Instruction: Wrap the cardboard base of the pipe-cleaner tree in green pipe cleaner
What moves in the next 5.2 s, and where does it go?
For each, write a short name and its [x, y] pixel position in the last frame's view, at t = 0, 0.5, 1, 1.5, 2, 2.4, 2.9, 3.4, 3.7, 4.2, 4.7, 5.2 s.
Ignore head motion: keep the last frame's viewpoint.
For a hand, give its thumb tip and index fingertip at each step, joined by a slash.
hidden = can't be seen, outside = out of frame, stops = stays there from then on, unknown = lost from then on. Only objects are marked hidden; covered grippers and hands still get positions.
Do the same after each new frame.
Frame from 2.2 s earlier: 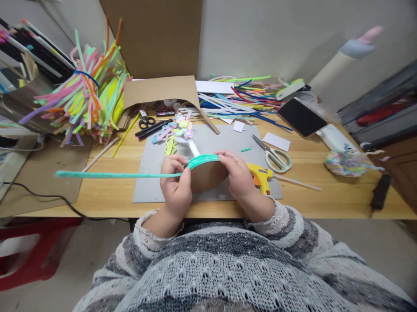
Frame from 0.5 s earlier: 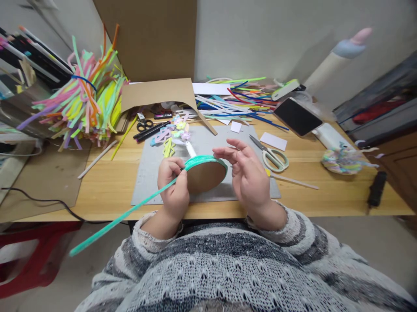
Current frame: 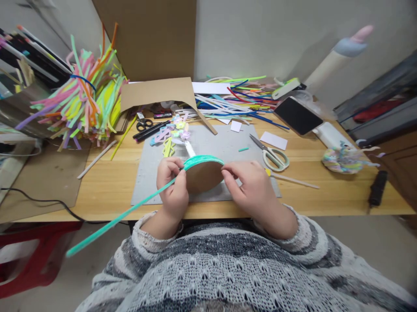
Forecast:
pipe-cleaner tree with round cardboard base: [202, 172] [202, 172] [203, 171] [204, 172] [201, 171] [204, 172] [211, 173] [209, 177] [204, 173] [203, 173] [198, 172] [197, 170]
long green pipe cleaner: [129, 211] [128, 213] [130, 211] [133, 212] [134, 216] [158, 242] [168, 246] [177, 217] [213, 197] [270, 193] [270, 170] [261, 152]
left hand: [183, 171]/[181, 178] [182, 171]/[179, 177] [183, 171]/[181, 177] [184, 171]/[182, 178] [186, 172]/[183, 179] [194, 186]/[191, 192] [202, 184]/[201, 191] [207, 189]/[200, 180] [204, 184]/[199, 176] [197, 184]/[193, 176] [191, 185]/[190, 174] [192, 185]/[192, 170]
right hand: [224, 175]/[220, 177] [230, 185]/[229, 162] [226, 187]/[222, 161] [229, 173]/[222, 160] [209, 158]/[206, 160] [222, 169]/[214, 169] [222, 174]/[211, 167] [225, 175]/[219, 170] [220, 172]/[215, 166] [222, 172]/[219, 166] [217, 168]/[214, 160] [215, 182]/[209, 166]

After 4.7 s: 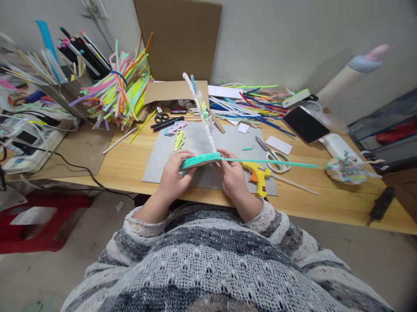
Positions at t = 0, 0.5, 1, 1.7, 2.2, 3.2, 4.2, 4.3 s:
pipe-cleaner tree with round cardboard base: [203, 158] [201, 156] [200, 156] [198, 155] [198, 154] [201, 155] [212, 156] [212, 156]
long green pipe cleaner: [266, 162] [260, 146] [260, 147] [258, 132] [257, 129] [263, 138] [261, 146] [261, 147]
yellow hot glue gun: [258, 174] [258, 174] [258, 174] [258, 174] [257, 169] [255, 194] [240, 189] [240, 189]
left hand: [195, 167]/[195, 156] [195, 168]/[197, 155] [193, 167]/[194, 155] [191, 166]/[191, 154] [191, 166]/[192, 154] [194, 166]/[198, 152] [199, 169]/[213, 154] [200, 169]/[213, 154]
right hand: [220, 157]/[218, 151] [216, 170]/[213, 156] [216, 170]/[215, 151] [234, 163]/[230, 153] [260, 174]/[262, 186] [254, 197]/[243, 201] [227, 189]/[232, 190] [227, 189]/[232, 190]

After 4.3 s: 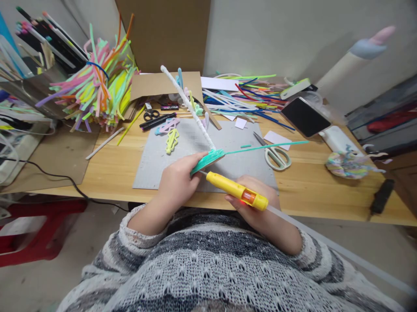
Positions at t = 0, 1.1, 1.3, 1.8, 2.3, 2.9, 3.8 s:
pipe-cleaner tree with round cardboard base: [208, 158] [207, 157] [206, 158] [206, 158] [205, 159] [202, 159] [199, 159]
yellow hot glue gun: [240, 192] [253, 182] [257, 181] [243, 187] [250, 182] [255, 180] [250, 179]
left hand: [196, 173]/[209, 156] [201, 170]/[208, 155] [200, 170]/[207, 155] [200, 170]/[206, 155] [198, 171]/[204, 156] [196, 170]/[200, 156] [193, 172]/[195, 158]
right hand: [227, 195]/[232, 197] [238, 187]/[248, 195] [242, 186]/[248, 191] [230, 190]/[237, 194] [236, 186]/[246, 194] [241, 184]/[246, 187] [237, 182]/[247, 192]

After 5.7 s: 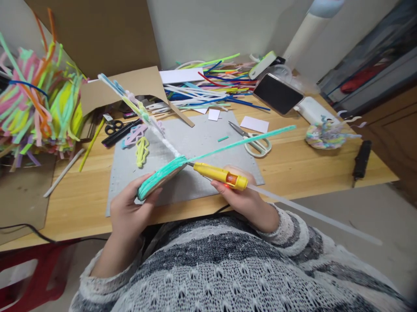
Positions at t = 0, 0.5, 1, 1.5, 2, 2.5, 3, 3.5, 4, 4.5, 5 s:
pipe-cleaner tree with round cardboard base: [164, 172] [163, 172] [162, 172] [162, 170] [163, 167] [164, 168] [161, 170] [158, 174] [158, 178] [167, 178] [167, 178]
long green pipe cleaner: [239, 143] [237, 137] [234, 135] [229, 129] [228, 127] [218, 114] [172, 130] [145, 163] [146, 163] [196, 131] [179, 135]
yellow hot glue gun: [222, 175] [220, 176] [236, 154] [231, 155] stops
left hand: [158, 190]/[153, 176] [156, 190]/[150, 176] [156, 188]/[150, 174] [157, 185]/[152, 170] [158, 181]/[153, 165] [158, 181]/[155, 164] [156, 180]/[156, 167] [159, 184]/[155, 165] [146, 183]/[145, 161] [169, 163]/[163, 149] [189, 147]/[187, 150]
right hand: [211, 182]/[221, 188] [211, 183]/[223, 189] [232, 157]/[230, 162] [203, 164]/[199, 158] [191, 152]/[189, 160] [189, 152]/[186, 154] [181, 159]/[178, 159] [172, 172]/[170, 169] [173, 172]/[169, 166] [193, 162]/[173, 139] [193, 158]/[182, 142]

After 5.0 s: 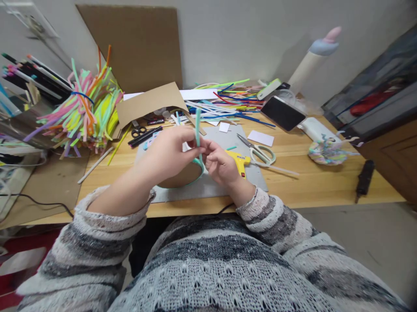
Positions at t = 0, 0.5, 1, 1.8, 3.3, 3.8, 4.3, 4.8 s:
pipe-cleaner tree with round cardboard base: [184, 173] [178, 170] [176, 168] [176, 169] [177, 169] [174, 170] stops
long green pipe cleaner: [198, 139] [157, 149] [158, 150] [158, 164] [159, 169] [158, 171] [159, 171] [162, 169]
left hand: [206, 148]/[204, 150] [170, 149]/[172, 151] [164, 147]/[167, 150] [160, 160]/[156, 163] [160, 169]/[156, 175] [162, 170]/[159, 176] [162, 170]/[160, 175] [157, 171]/[156, 175]
right hand: [207, 158]/[199, 145] [197, 163]/[189, 158] [195, 163]/[185, 158] [196, 163]/[187, 160] [193, 157]/[182, 159] [190, 171]/[171, 164] [192, 173]/[165, 164] [195, 168]/[170, 160]

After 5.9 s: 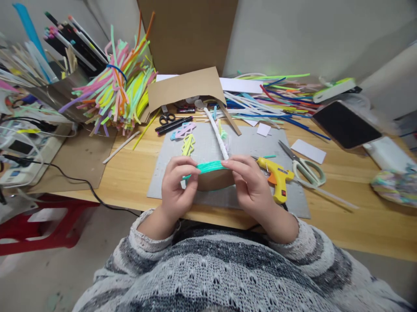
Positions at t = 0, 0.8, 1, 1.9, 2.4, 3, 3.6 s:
long green pipe cleaner: [206, 169] [212, 164] [211, 164] [211, 164] [211, 165] [214, 165] [218, 165]
left hand: [196, 175]/[199, 174] [188, 178]/[217, 168] [186, 178]/[215, 168] [182, 178]/[208, 166] [180, 177]/[203, 167] [182, 178]/[206, 167] [185, 179]/[214, 168]
right hand: [236, 175]/[219, 164] [235, 175]/[223, 167] [233, 174]/[222, 168] [238, 181]/[226, 166] [254, 184]/[255, 161] [239, 195]/[248, 166] [251, 189]/[254, 172]

